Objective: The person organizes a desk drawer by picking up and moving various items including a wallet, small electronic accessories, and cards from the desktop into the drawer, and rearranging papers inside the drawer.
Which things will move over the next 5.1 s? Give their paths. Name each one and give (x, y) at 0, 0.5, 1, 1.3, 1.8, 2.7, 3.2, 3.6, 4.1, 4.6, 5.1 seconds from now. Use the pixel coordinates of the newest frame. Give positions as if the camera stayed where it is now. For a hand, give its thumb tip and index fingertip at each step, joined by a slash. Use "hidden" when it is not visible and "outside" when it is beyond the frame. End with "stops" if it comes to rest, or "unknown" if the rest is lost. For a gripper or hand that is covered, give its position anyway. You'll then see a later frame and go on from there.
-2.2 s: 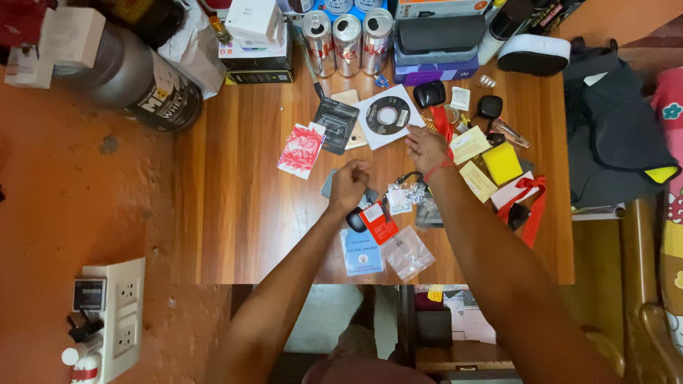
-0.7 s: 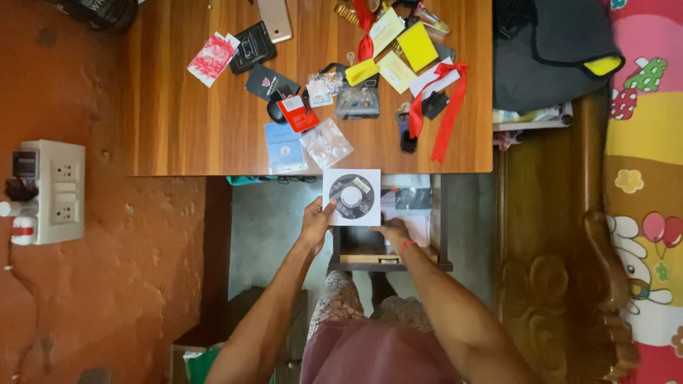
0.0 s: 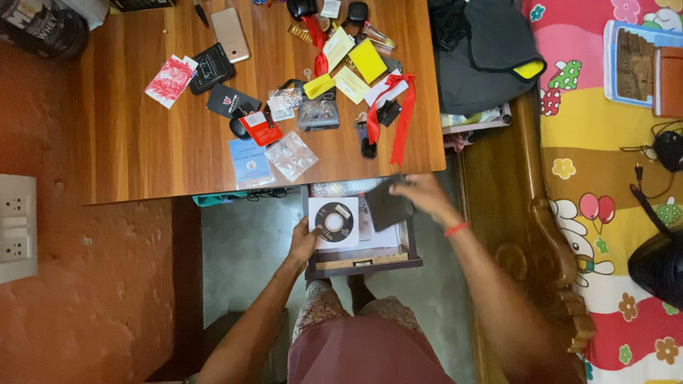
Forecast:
CD in white paper sleeve: (334, 222) (349, 228) (370, 225) (367, 227) (364, 228) (347, 228) (347, 228) (336, 228) stops
dark leather wallet: (388, 203) (324, 123) (324, 123) (324, 123) (324, 123) (324, 123) (324, 123) (324, 123) (326, 125) (332, 133) (354, 151)
left hand: (321, 225)/(321, 216) (330, 230)/(336, 224) (353, 219)/(354, 225) (357, 214)/(358, 215) (328, 203)/(331, 210) (338, 223)/(337, 220) (345, 220)/(344, 217) (312, 185)/(314, 186) (300, 146)/(302, 143) (320, 142)/(314, 136) (335, 156)/(332, 150)
right hand: (392, 190)/(395, 188) (361, 170)/(360, 168) (389, 223)/(386, 210) (389, 226)/(386, 216) (384, 229)/(382, 215) (368, 234)/(355, 214) (365, 232)/(354, 220) (349, 189)/(343, 183) (337, 127)/(355, 113) (340, 140)/(344, 131) (368, 145)/(369, 146)

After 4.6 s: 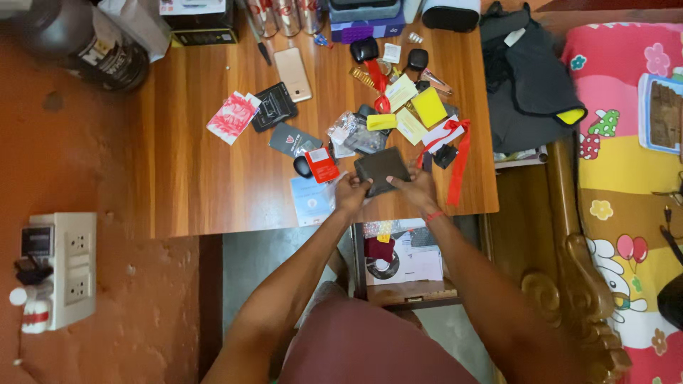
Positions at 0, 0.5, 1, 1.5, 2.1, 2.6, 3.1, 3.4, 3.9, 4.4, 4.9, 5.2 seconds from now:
dark leather wallet: (382, 172) (409, 193) (417, 251) (395, 263) (393, 264) (387, 260) stops
gold smartphone: (292, 75) (292, 75) (292, 75) (292, 75) (292, 75) (292, 75) (292, 75) (292, 75) (301, 74) (309, 80) (328, 126) (382, 197)
black packet with cassette print: (272, 107) (272, 107) (272, 107) (272, 107) (272, 107) (272, 107) (272, 107) (272, 107) (296, 116) (292, 125) stops
pink and white patterned packet: (233, 117) (233, 117) (233, 117) (233, 117) (233, 117) (233, 117) (233, 117) (232, 99) (260, 122) (256, 127) (257, 135) (257, 135)
left hand: (371, 181)/(363, 173) (389, 197)/(383, 189) (378, 242)/(379, 242) (375, 240)/(368, 236) (385, 258)/(374, 244) (351, 211)/(353, 206) (268, 149)/(264, 141) (267, 120)/(251, 101) (285, 135)/(278, 122) (268, 140)/(268, 136) (286, 135)/(315, 142) (362, 205)/(369, 195)
right hand: (391, 180)/(394, 171) (428, 190)/(425, 189) (430, 249)/(431, 248) (404, 264)/(405, 261) (397, 266)/(405, 262) (371, 217)/(374, 219) (314, 134)/(320, 131) (302, 99)/(306, 82) (313, 102)/(317, 99) (315, 107)/(331, 102) (350, 131)/(343, 122) (402, 191)/(394, 175)

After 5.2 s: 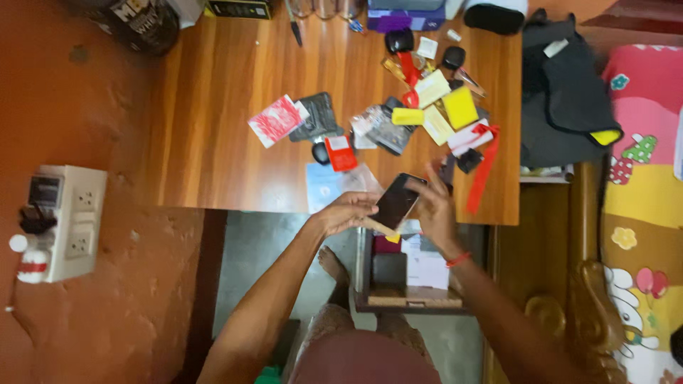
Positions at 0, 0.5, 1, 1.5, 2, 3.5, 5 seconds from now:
gold smartphone: (395, 203) (424, 253) (419, 275) (422, 271) (428, 270) (444, 285) hidden
red and white SIM card pack: (340, 153) (340, 153) (340, 153) (340, 153) (340, 153) (340, 153) (356, 148)
left hand: (373, 208)/(382, 198) (411, 261)/(408, 261) (412, 275)/(410, 280) (413, 278)/(408, 272) (411, 278)/(409, 265) (400, 233)/(403, 225) (317, 132)/(323, 114)
right hand: (417, 199)/(412, 181) (432, 261)/(428, 260) (431, 282)/(432, 280) (428, 283)/(431, 268) (435, 282)/(431, 275) (426, 232)/(426, 227) (361, 158)/(362, 149)

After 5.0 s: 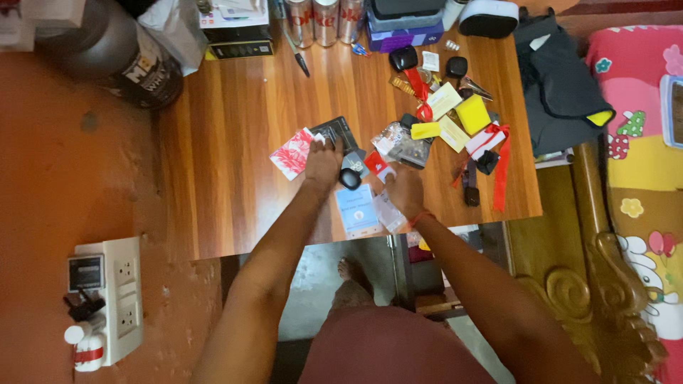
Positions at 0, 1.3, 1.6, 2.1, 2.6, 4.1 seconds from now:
red and white SIM card pack: (379, 166) (442, 245) (461, 271) (471, 273) (472, 270) hidden
black packet with cassette print: (335, 137) (366, 146) stops
left hand: (334, 156)/(337, 137) (429, 257)/(429, 255) (445, 276)/(448, 273) (449, 280)/(450, 278) (449, 267)/(447, 273) (375, 209)/(375, 198)
right hand: (386, 176)/(385, 166) (463, 251)/(456, 244) (478, 265)/(472, 258) (486, 272)/(482, 256) (476, 297)/(471, 285) (411, 224)/(408, 215)

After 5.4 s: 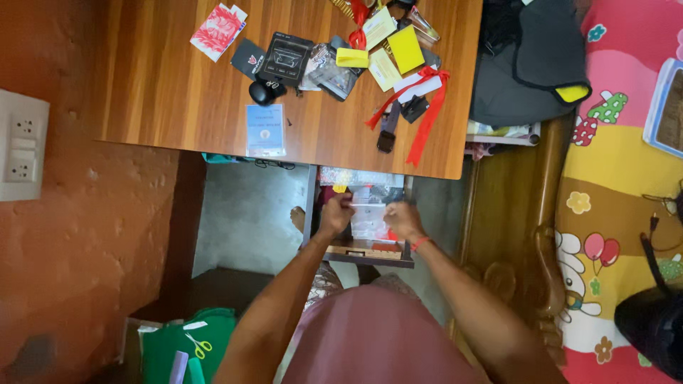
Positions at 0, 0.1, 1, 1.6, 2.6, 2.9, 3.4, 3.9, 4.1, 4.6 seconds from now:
smartwatch with dark strap: (386, 137) (386, 137) (386, 137) (386, 137) (386, 137) (390, 131) (369, 118) (354, 135) (355, 135) (380, 176)
left hand: (353, 210)/(349, 198) (350, 214)/(348, 203) (339, 213)/(343, 202) (335, 225)/(338, 214) (338, 177)/(340, 169) (325, 158)/(330, 152) (347, 112)/(352, 89) (352, 126)/(359, 118) (357, 143)/(358, 138) (373, 177)/(375, 176)
right hand: (385, 217)/(385, 217) (385, 220)/(384, 221) (386, 218)/(385, 215) (377, 227)/(376, 228) (373, 145)/(390, 145) (377, 134)/(391, 136) (359, 122)/(377, 107) (344, 140)/(359, 115) (359, 146)/(372, 125) (380, 180)/(382, 177)

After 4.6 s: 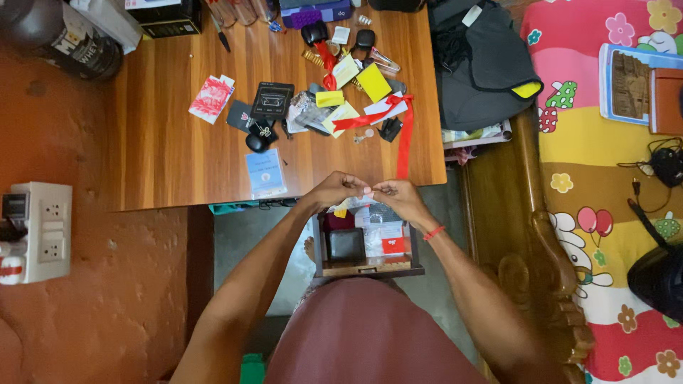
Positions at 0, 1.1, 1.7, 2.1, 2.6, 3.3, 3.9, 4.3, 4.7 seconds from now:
smartwatch with dark strap: (370, 191) (375, 228) (388, 209) (395, 203) (393, 212) (391, 208) (391, 208) hidden hidden
left hand: (365, 193)/(367, 192) (371, 236)/(372, 234) (385, 222)/(388, 221) (388, 210)/(390, 201) (372, 210)/(359, 200) (352, 212)/(344, 213) (341, 198)/(342, 185) (323, 203)/(324, 196) (291, 172)/(291, 170)
right hand: (371, 194)/(372, 191) (373, 226)/(371, 223) (387, 211)/(385, 215) (391, 217)/(391, 213) (391, 224)/(390, 227) (362, 228)/(361, 232) (363, 206)/(364, 204) (338, 192)/(332, 200) (354, 198)/(349, 213)

